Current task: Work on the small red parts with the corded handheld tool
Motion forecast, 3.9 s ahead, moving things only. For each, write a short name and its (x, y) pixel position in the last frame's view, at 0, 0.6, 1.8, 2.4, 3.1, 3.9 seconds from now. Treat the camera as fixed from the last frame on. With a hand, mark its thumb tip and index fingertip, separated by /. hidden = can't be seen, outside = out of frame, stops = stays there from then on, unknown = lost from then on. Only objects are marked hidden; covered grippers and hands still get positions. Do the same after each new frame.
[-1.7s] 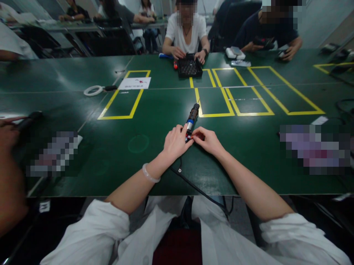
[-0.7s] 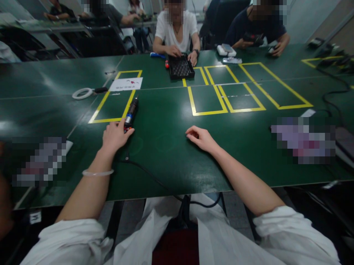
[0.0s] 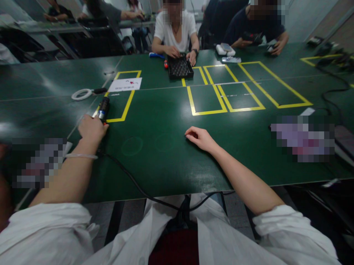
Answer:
left hand: (110, 125)/(97, 120) (103, 120)/(94, 122) (185, 136)/(184, 138) (185, 140)/(183, 136) stops

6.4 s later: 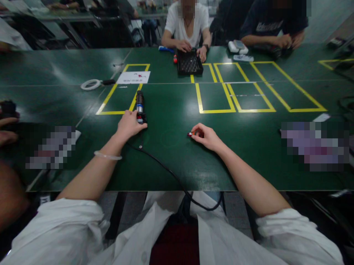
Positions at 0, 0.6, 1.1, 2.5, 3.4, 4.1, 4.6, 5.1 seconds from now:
corded black and blue electric screwdriver: (140, 107) (192, 118) (193, 118) (142, 107) (110, 102) stops
small red part: (193, 134) (197, 131) (194, 131) hidden (113, 114) (146, 109) (190, 135) (191, 133)
left hand: (147, 125)/(140, 115) (191, 140)/(190, 124) (191, 139)/(190, 123) (145, 120)/(137, 110) (119, 112)/(105, 109) (146, 106)/(146, 107) (191, 134)/(193, 125) (190, 130)/(188, 135)
right hand: (192, 137)/(192, 134) (195, 135)/(196, 133) (196, 131)/(195, 134) (195, 133)/(195, 135) (194, 134)/(194, 137) (194, 134)/(194, 136) (190, 139)/(192, 135) (192, 135)/(195, 132)

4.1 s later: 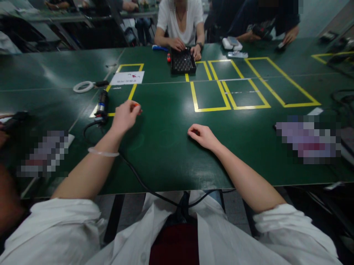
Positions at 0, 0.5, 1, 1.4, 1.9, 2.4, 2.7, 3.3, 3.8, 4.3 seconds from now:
small red part: (139, 110) (184, 135) (186, 132) stops
left hand: (139, 108)/(139, 108) (186, 134)/(188, 125) (184, 129)/(183, 135) (187, 134)/(184, 137) (186, 131)/(183, 137) (186, 134)/(185, 136) (186, 133)/(184, 135) (186, 136)/(183, 134) (186, 135)/(184, 134) (183, 132)/(184, 131)
right hand: (189, 133)/(189, 136) (184, 139)/(186, 135) (186, 135)/(189, 131) (186, 135)/(188, 131) (186, 133)/(188, 130) (186, 134)/(188, 132) stops

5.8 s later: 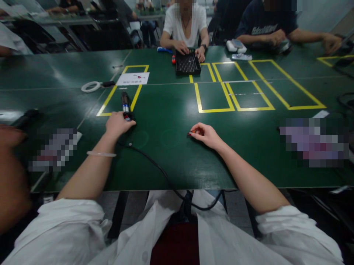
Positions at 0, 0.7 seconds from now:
small red part: (191, 133) (197, 128)

